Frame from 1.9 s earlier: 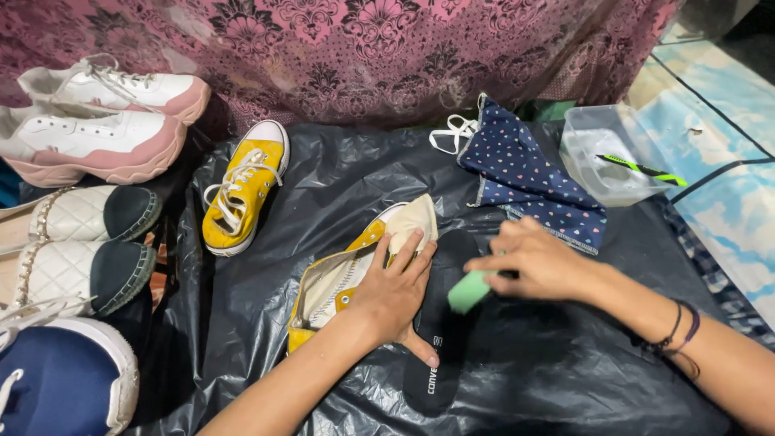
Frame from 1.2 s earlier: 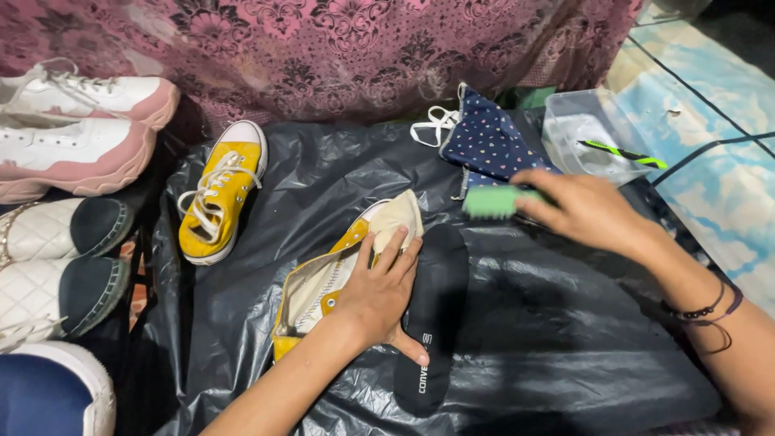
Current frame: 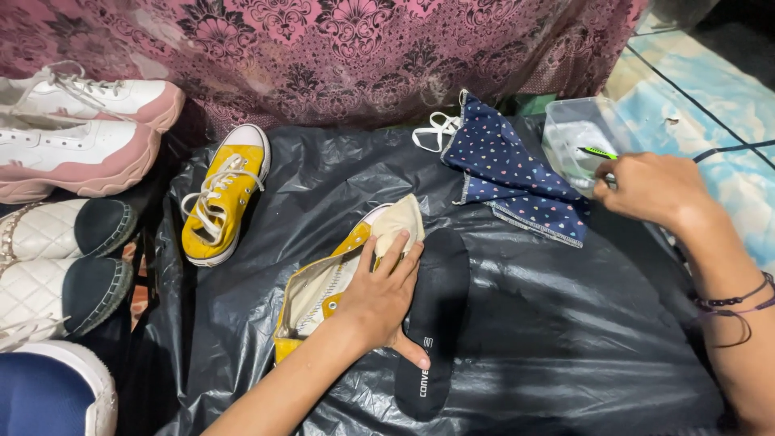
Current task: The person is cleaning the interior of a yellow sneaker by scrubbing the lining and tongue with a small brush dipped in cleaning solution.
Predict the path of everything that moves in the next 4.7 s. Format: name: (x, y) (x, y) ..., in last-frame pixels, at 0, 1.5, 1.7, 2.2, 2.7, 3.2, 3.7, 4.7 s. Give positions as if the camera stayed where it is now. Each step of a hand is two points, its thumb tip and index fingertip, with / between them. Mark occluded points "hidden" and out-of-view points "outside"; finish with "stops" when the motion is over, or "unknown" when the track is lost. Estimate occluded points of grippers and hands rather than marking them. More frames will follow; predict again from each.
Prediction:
green scrub brush: (596, 177) (615, 141) (616, 139) (610, 138) (608, 133) (612, 128) (608, 130) (610, 136)
right hand: (609, 187)/(608, 179) (618, 127)/(609, 122) (618, 127)/(613, 119) (615, 126)/(609, 123) (605, 130)/(600, 122) (611, 125)/(605, 123) (609, 125)/(605, 122) (623, 121)/(614, 124)

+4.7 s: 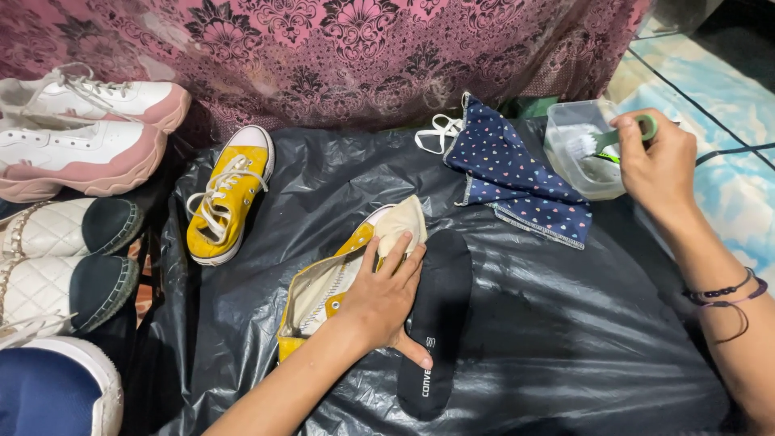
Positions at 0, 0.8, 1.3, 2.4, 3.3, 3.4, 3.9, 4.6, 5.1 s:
green scrub brush: (613, 138) (514, 247) (470, 320) (454, 315) (468, 295) (464, 335) (469, 361) (484, 292) (486, 345)
left hand: (427, 370)/(413, 262) (415, 375)/(421, 263) (408, 343)/(423, 265) (417, 388)/(419, 268) (403, 330)/(426, 269) (399, 323)/(426, 268) (413, 392)/(419, 271) (412, 395)/(420, 271) (411, 388)/(418, 269)
right hand: (626, 123)/(617, 126) (550, 243)/(534, 236) (499, 319)/(492, 307) (475, 335)/(456, 321) (489, 318)/(469, 303) (487, 345)/(451, 321) (493, 364)/(462, 347) (511, 304)/(477, 284) (503, 350)/(470, 341)

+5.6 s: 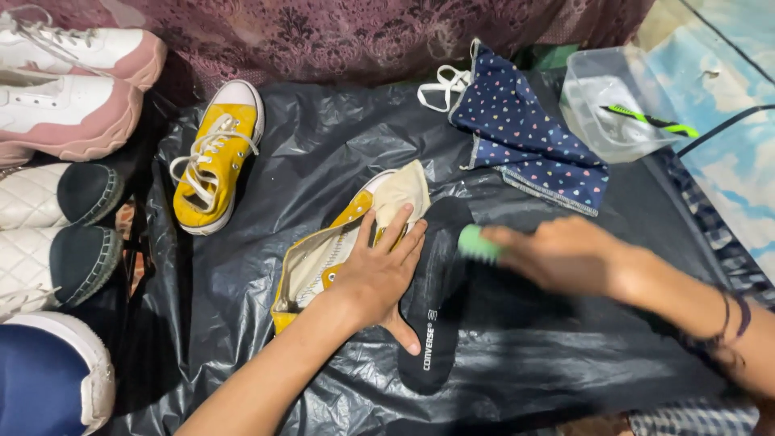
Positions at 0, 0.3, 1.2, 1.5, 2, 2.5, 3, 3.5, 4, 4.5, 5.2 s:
green scrub brush: (487, 246) (486, 256) (474, 244) (463, 246) (471, 231) (467, 224) (454, 223) (452, 224) (453, 230) (442, 251) (448, 212)
left hand: (408, 315)/(422, 234) (417, 334)/(420, 234) (396, 291)/(426, 235) (394, 292)/(425, 234) (402, 303)/(423, 234) (400, 292)/(424, 234) (394, 290)/(421, 234) (413, 354)/(408, 232) (417, 315)/(404, 240) (413, 322)/(396, 245) (417, 322)/(397, 246)
right hand: (509, 265)/(485, 236) (502, 275)/(483, 245) (498, 264)/(469, 232) (486, 270)/(468, 242) (517, 258)/(456, 225) (504, 255)/(454, 222) (473, 236)/(446, 214) (465, 240)/(454, 214) (471, 242)/(451, 222) (458, 264)/(438, 250) (463, 226)/(450, 213)

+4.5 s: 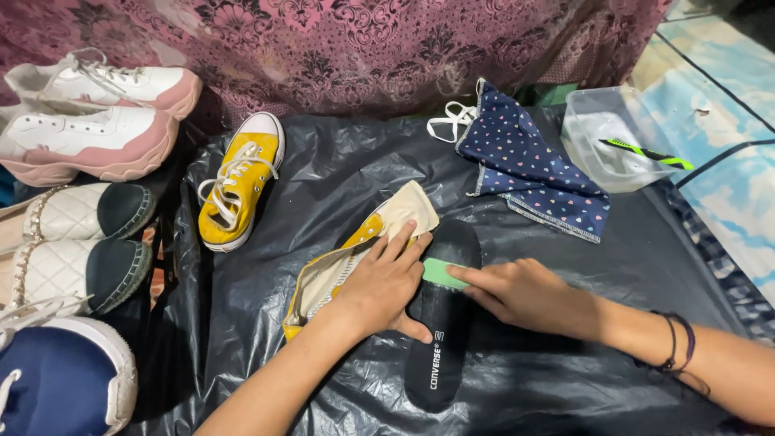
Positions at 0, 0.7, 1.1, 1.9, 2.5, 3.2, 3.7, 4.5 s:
green scrub brush: (454, 276) (460, 239) (460, 244) (465, 242) (461, 238) (461, 277) (471, 255) (476, 310)
right hand: (470, 289)/(450, 275) (475, 252)/(462, 240) (472, 264)/(460, 253) (482, 255)/(469, 244) (476, 251)/(458, 234) (479, 288)/(456, 271) (490, 267)/(469, 248) (494, 316)/(467, 299)

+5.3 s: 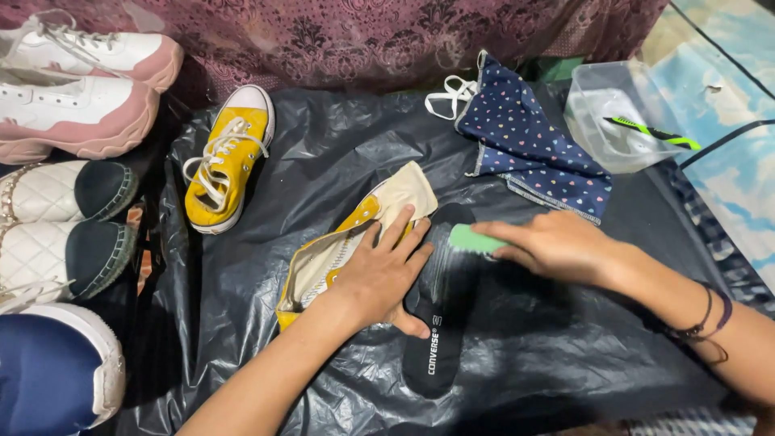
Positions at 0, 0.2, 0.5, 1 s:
green scrub brush: (483, 242) (476, 311) (473, 302) (488, 293)
right hand: (502, 252)/(476, 228) (498, 315)/(467, 297) (498, 315)/(465, 286) (513, 303)/(476, 274)

